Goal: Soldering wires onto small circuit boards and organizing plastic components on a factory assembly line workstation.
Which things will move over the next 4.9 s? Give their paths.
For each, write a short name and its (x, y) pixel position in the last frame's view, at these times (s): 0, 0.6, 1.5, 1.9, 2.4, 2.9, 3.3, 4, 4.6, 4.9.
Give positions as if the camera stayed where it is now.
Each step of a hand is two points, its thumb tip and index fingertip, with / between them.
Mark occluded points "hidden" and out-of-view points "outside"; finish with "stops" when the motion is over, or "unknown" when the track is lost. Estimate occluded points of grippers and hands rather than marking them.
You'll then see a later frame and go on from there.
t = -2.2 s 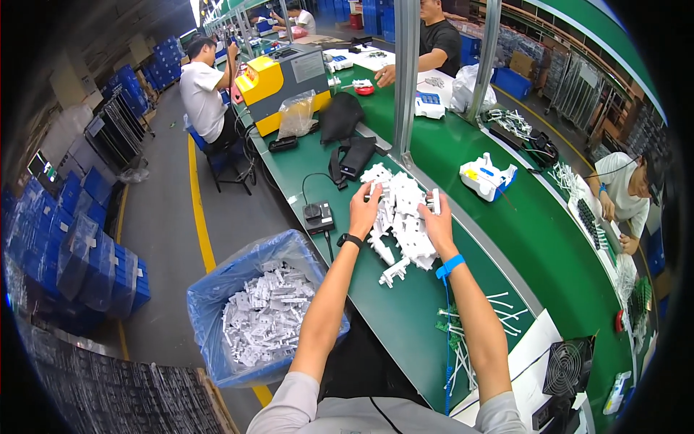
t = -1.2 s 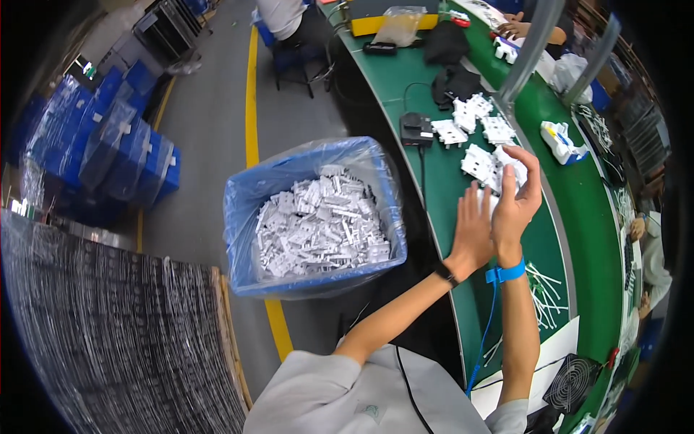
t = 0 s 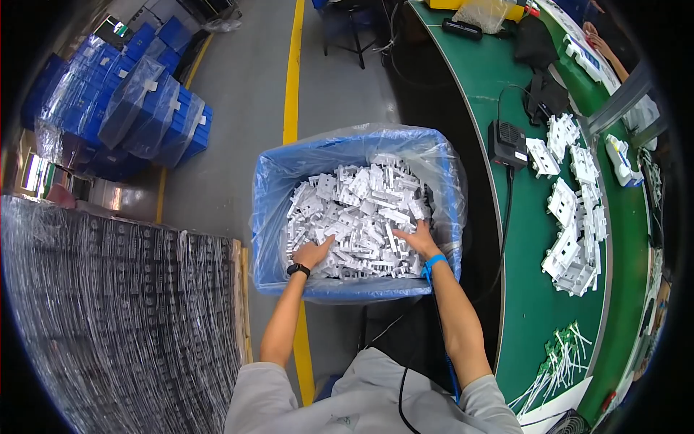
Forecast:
left hand: (333, 238)/(311, 247) (325, 242)/(301, 243) (349, 244)/(333, 251) (340, 247)/(331, 252) (350, 245)/(345, 251) (338, 254)/(328, 256) (338, 236)/(335, 244) (340, 239)/(340, 240) (333, 230)/(339, 239) (336, 230)/(333, 244)
right hand: (393, 232)/(420, 216) (376, 234)/(395, 224) (384, 239)/(410, 226) (377, 231)/(406, 229) (381, 229)/(403, 227) (373, 229)/(393, 225) (384, 230)/(402, 226) (388, 228)/(405, 225) (385, 230)/(406, 224) (377, 235)/(407, 226)

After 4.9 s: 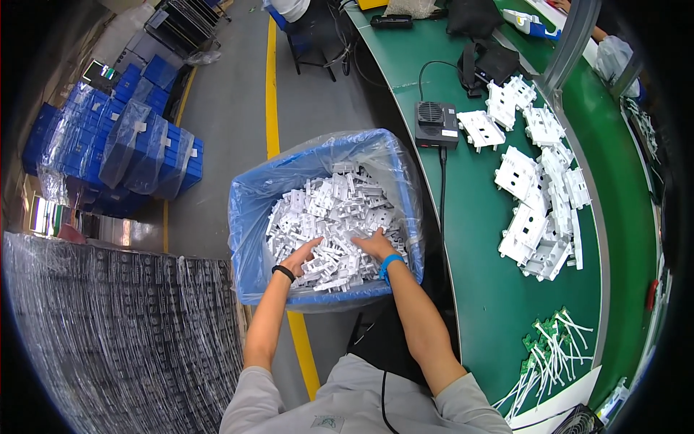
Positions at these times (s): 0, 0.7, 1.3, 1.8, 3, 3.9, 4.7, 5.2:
bunch of white plastic parts: (334, 260) (336, 266) (343, 264) (353, 257) (367, 246) (357, 216) (331, 183) (309, 158)
left hand: (311, 241)/(314, 254) (319, 250)/(323, 259) (323, 257)/(327, 260) (336, 251)/(343, 255) (348, 238)/(355, 240) (338, 211)/(347, 211) (307, 181)/(318, 176) (273, 156)/(291, 153)
right hand: (349, 241)/(382, 228) (350, 254)/(381, 233) (351, 239)/(353, 241) (353, 229)/(350, 239) (371, 217)/(373, 223) (356, 186)/(347, 195) (323, 146)/(312, 157) (294, 112)/(285, 129)

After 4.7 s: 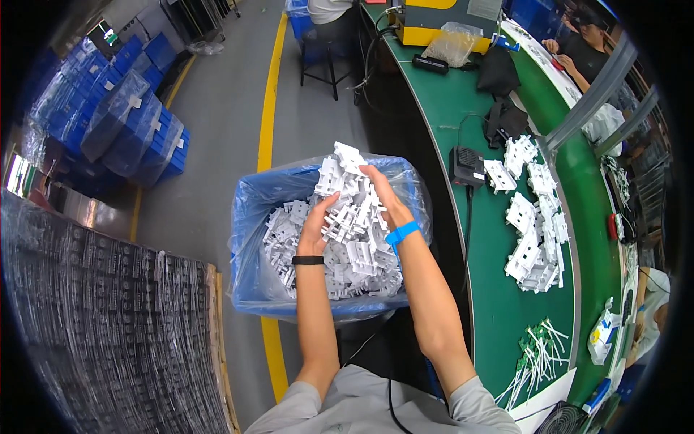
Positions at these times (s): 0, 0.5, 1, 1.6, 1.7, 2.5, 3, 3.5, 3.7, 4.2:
bunch of white plastic parts: (349, 201) (343, 171) (406, 149) (534, 180) (541, 193) (514, 190) (505, 195) (512, 204) (527, 211) (533, 215)
left hand: (334, 195)/(342, 192) (325, 166)/(338, 166) (405, 134)/(417, 135) (563, 170)/(563, 170) (570, 181)/(567, 180) (535, 172)/(528, 176) (520, 170)/(506, 170) (508, 180)/(501, 175) (495, 229)/(495, 218) (309, 234)/(287, 232)
right hand: (361, 166)/(342, 173) (360, 129)/(337, 141) (460, 100)/(425, 108) (600, 164)/(578, 151) (602, 176)/(583, 163) (570, 187)/(564, 175) (556, 197)/(566, 190) (557, 220)/(570, 215) (575, 228)/(589, 219) (367, 218)/(367, 211)

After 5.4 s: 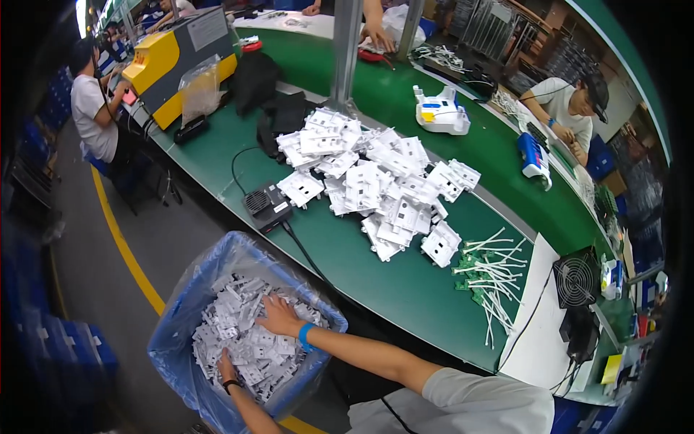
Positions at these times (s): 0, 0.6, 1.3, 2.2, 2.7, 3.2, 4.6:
bunch of white plastic parts: hidden (258, 336) (257, 339) (258, 330) (250, 327) (211, 323) (406, 206)
left hand: (227, 347)/(221, 354) (221, 346)/(227, 349) (224, 340)/(226, 343) (243, 331)/(234, 336) (234, 330)/(235, 329) (190, 328)/(194, 313) (393, 231)/(344, 212)
right hand: (260, 319)/(268, 294) (249, 312)/(263, 291) (255, 323)/(270, 307) (255, 320)/(264, 309) (250, 319)/(256, 310) (213, 312)/(215, 297) (438, 199)/(442, 191)

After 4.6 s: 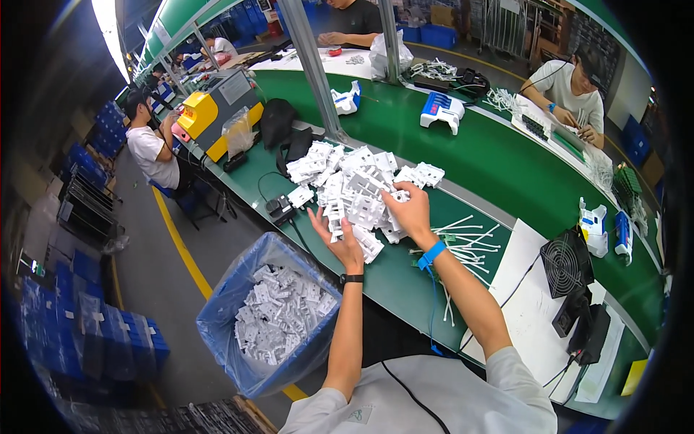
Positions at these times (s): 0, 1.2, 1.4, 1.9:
bunch of white plastic parts: (360, 201) (354, 219) (362, 213) (361, 211)
white plastic plate part: (429, 174) (429, 174) (423, 164) (443, 137)
left hand: (345, 217)/(315, 207) (369, 261)/(310, 244) (385, 265)/(330, 234) (383, 264)/(332, 233)
right hand: (383, 193)/(394, 188) (430, 167)/(447, 166) (429, 162)/(440, 157) (448, 135)/(453, 130)

